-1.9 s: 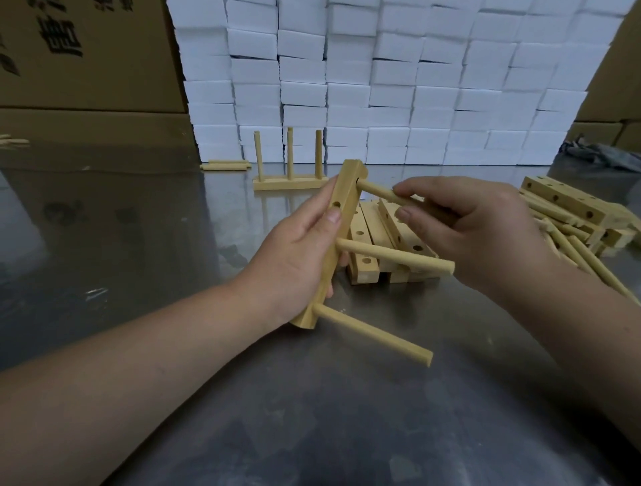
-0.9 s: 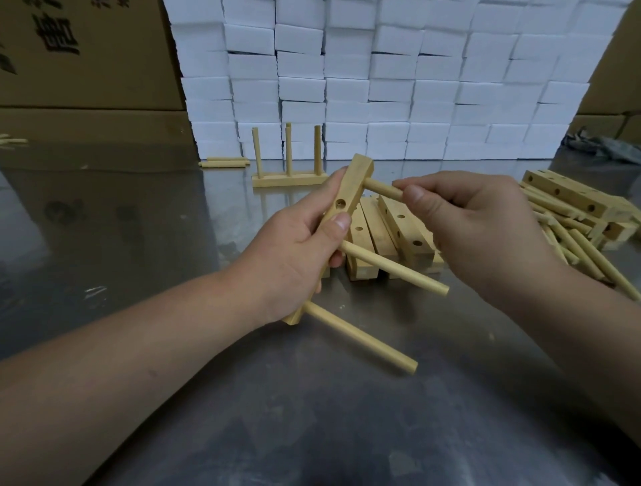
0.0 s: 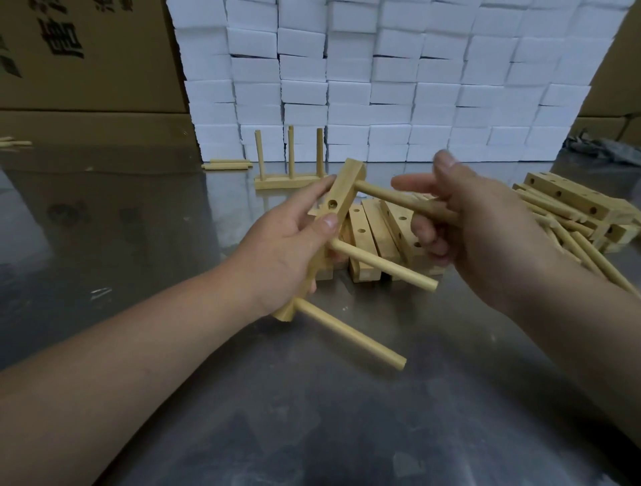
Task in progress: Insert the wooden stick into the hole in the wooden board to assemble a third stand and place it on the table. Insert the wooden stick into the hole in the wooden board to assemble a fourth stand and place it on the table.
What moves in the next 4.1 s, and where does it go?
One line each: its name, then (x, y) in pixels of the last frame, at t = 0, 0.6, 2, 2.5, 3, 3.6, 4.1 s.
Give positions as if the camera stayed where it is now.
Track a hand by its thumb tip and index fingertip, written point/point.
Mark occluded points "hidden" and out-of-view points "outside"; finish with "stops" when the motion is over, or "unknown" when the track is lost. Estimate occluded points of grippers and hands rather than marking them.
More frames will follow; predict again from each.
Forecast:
wooden board with pegs: (320, 238) (319, 247) (255, 171) (290, 186) (296, 183) (289, 183) (289, 183)
wooden stick: (407, 201) (411, 150) (288, 123) (320, 156) (323, 156) stops
left hand: (332, 207)/(349, 171) (335, 235)/(374, 251) (215, 182)/(206, 174) (259, 185)/(249, 183) (268, 185)/(252, 191) (279, 163)/(284, 173) (346, 240)/(354, 214)
right hand: (437, 144)/(384, 181) (373, 241)/(367, 200) (337, 266)/(319, 241) (318, 312)/(313, 324) (317, 314)/(321, 330) (313, 312)/(308, 320) (381, 206)/(359, 201)

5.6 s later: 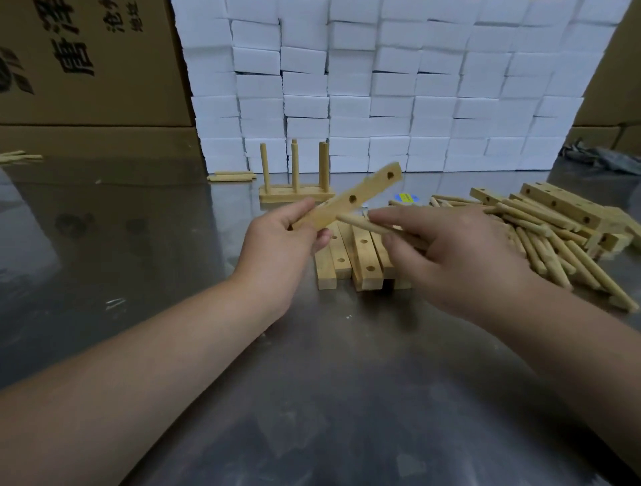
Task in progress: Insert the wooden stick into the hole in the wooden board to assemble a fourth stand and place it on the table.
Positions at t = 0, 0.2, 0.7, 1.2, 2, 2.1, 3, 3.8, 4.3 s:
wooden board with holes: (349, 200) (340, 195) (330, 191) (328, 190) (325, 193) (332, 197) (335, 179) (298, 193) (309, 202)
wooden stick: (381, 229) (372, 237) (361, 251) (365, 251) (361, 254) (364, 256) (365, 255) (347, 244) (352, 252)
left hand: (316, 222)/(314, 195) (314, 225)/(319, 215) (313, 211)/(334, 213) (320, 208)/(345, 215) (318, 206)/(334, 234) (322, 209)/(342, 232) (333, 204)/(348, 219) (288, 203)/(305, 229) (294, 209)/(303, 235)
right hand: (387, 234)/(358, 215) (375, 243)/(350, 222) (366, 255)/(339, 232) (361, 253)/(344, 241) (357, 255)/(361, 263) (355, 261)/(353, 258) (353, 244)/(348, 276) (454, 187)/(440, 194) (475, 248)/(462, 249)

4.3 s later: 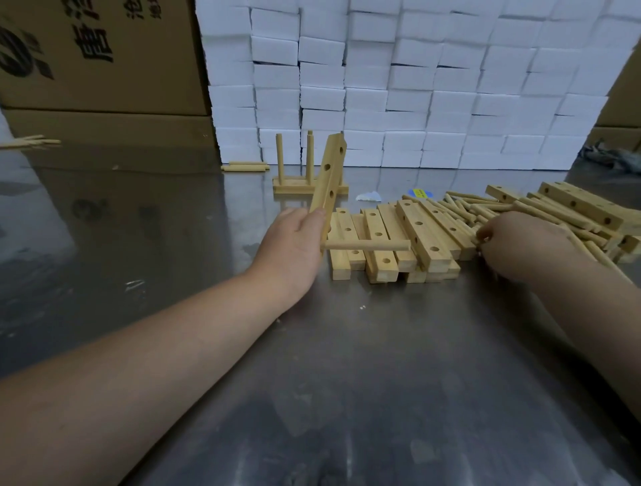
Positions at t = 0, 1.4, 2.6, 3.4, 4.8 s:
wooden board with holes: (327, 192) (353, 202) (355, 219) (362, 205) (348, 215)
wooden stick: (367, 245) (369, 273) (385, 292) (389, 296) (377, 288)
wooden stick: hidden (396, 220) (399, 233) (400, 227) (396, 232)
left hand: (311, 199)/(318, 226) (333, 214)/(350, 181) (345, 215)/(363, 184) (362, 212)/(377, 163) (338, 213)/(351, 184)
right hand: (490, 245)/(476, 246) (411, 224)/(388, 218) (384, 240)/(372, 220) (392, 224)/(393, 248) (489, 249)/(491, 256)

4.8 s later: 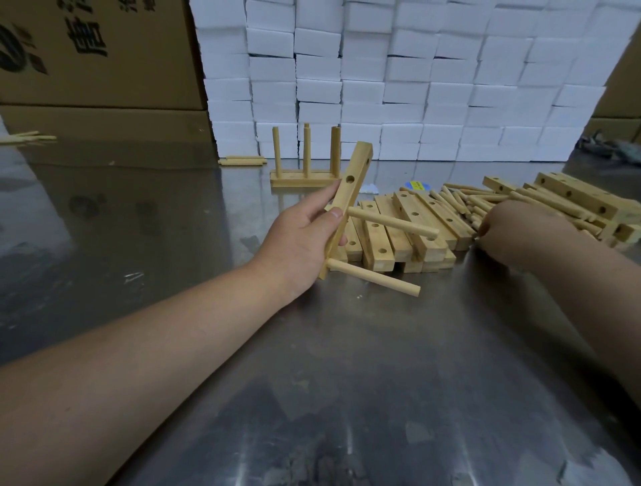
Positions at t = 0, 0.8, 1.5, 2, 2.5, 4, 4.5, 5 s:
wooden board with holes: (345, 205) (346, 208) (343, 206) (345, 210) (341, 227) (339, 253) (340, 247) (310, 226)
wooden stick: (374, 278) (374, 280) (373, 276) (375, 279) (386, 292) (375, 341) (370, 342) (296, 222)
wooden stick: (393, 222) (395, 226) (391, 221) (395, 224) (395, 234) (403, 273) (403, 277) (354, 180)
wooden stick: hidden hidden (435, 175) (410, 177) (401, 186) (413, 210) (414, 206) (398, 150)
left hand: (335, 204)/(348, 175) (338, 204)/(351, 175) (335, 200)/(332, 160) (338, 206)/(347, 168) (342, 236)/(354, 171) (361, 203)/(377, 169) (363, 197)/(380, 159) (341, 190)/(370, 204)
right hand: (486, 239)/(488, 246) (486, 238)/(487, 247) (461, 174)/(449, 173) (438, 177)/(417, 157) (426, 186)/(409, 175) (397, 207)/(388, 194) (406, 186)/(405, 221) (404, 197)/(399, 150)

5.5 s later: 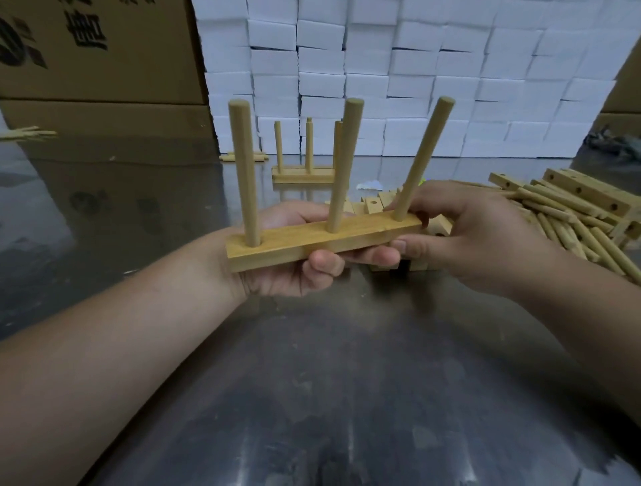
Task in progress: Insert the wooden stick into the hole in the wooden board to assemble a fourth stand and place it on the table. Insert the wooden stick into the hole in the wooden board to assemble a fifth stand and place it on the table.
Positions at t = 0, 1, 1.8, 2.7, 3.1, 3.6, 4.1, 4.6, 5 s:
wooden board with holes: (325, 240) (356, 149) (330, 177) (335, 174) (338, 175) (337, 174) (321, 173) stops
wooden stick: (246, 172) (276, 124) (274, 153) (283, 149) (291, 150) (289, 152) (283, 151) stops
wooden stick: (344, 165) (337, 113) (308, 154) (315, 148) (322, 149) (320, 151) (315, 151) stops
wooden stick: (424, 158) (401, 100) (342, 154) (346, 149) (353, 151) (352, 151) (347, 150) stops
wooden board with holes: (340, 235) (340, 235) (340, 235) (340, 235) (340, 235) (340, 235) (340, 235) (340, 235) (333, 220)
left hand: (366, 219)/(399, 247) (297, 183)/(304, 174) (282, 184)/(276, 186) (286, 182)/(274, 174) (289, 182)/(283, 175) (289, 176)/(282, 176) (275, 174)/(267, 163) (331, 204)/(339, 201) (354, 245)/(346, 217)
right hand: (385, 243)/(376, 218) (442, 177)/(439, 149) (440, 181)/(421, 173) (432, 188)/(411, 185) (429, 190)/(410, 187) (426, 193)/(409, 192) (427, 186)/(415, 203) (453, 176)/(435, 191) (489, 220)/(481, 223)

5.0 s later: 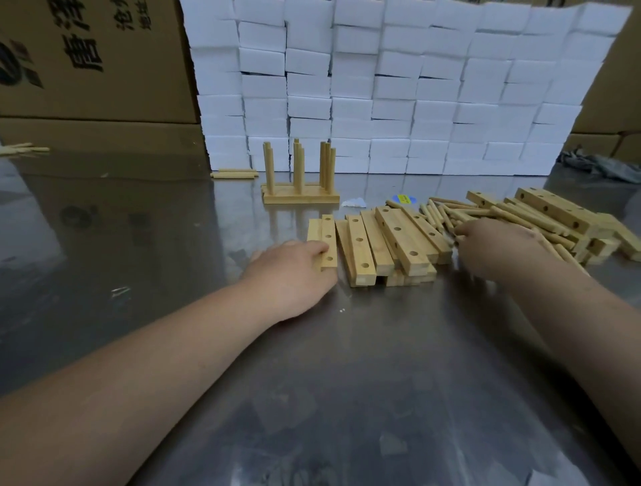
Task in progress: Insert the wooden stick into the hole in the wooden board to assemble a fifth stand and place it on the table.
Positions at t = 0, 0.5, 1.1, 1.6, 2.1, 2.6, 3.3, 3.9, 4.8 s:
wooden board with holes: (314, 238) (302, 242) (300, 194) (291, 194) (322, 192) (325, 194) (330, 196) (339, 191) (304, 198)
wooden stick: hidden hidden hidden (445, 167) (354, 248) (353, 257) (355, 260) (358, 259) (351, 240)
left hand: (335, 262)/(329, 234) (305, 252)/(291, 231) (289, 214)/(306, 196) (276, 205)/(295, 217) (308, 220)/(331, 220) (311, 213)/(334, 219) (317, 217)/(333, 234) (328, 214)/(348, 222) (297, 210)/(312, 217)
right hand: (463, 237)/(457, 240) (472, 251)/(468, 258) (468, 259)/(471, 262) (446, 161)/(445, 162) (357, 253)/(339, 239) (337, 255)/(334, 250) (332, 269)/(331, 255) (338, 250)/(340, 259) (462, 249)/(468, 256)

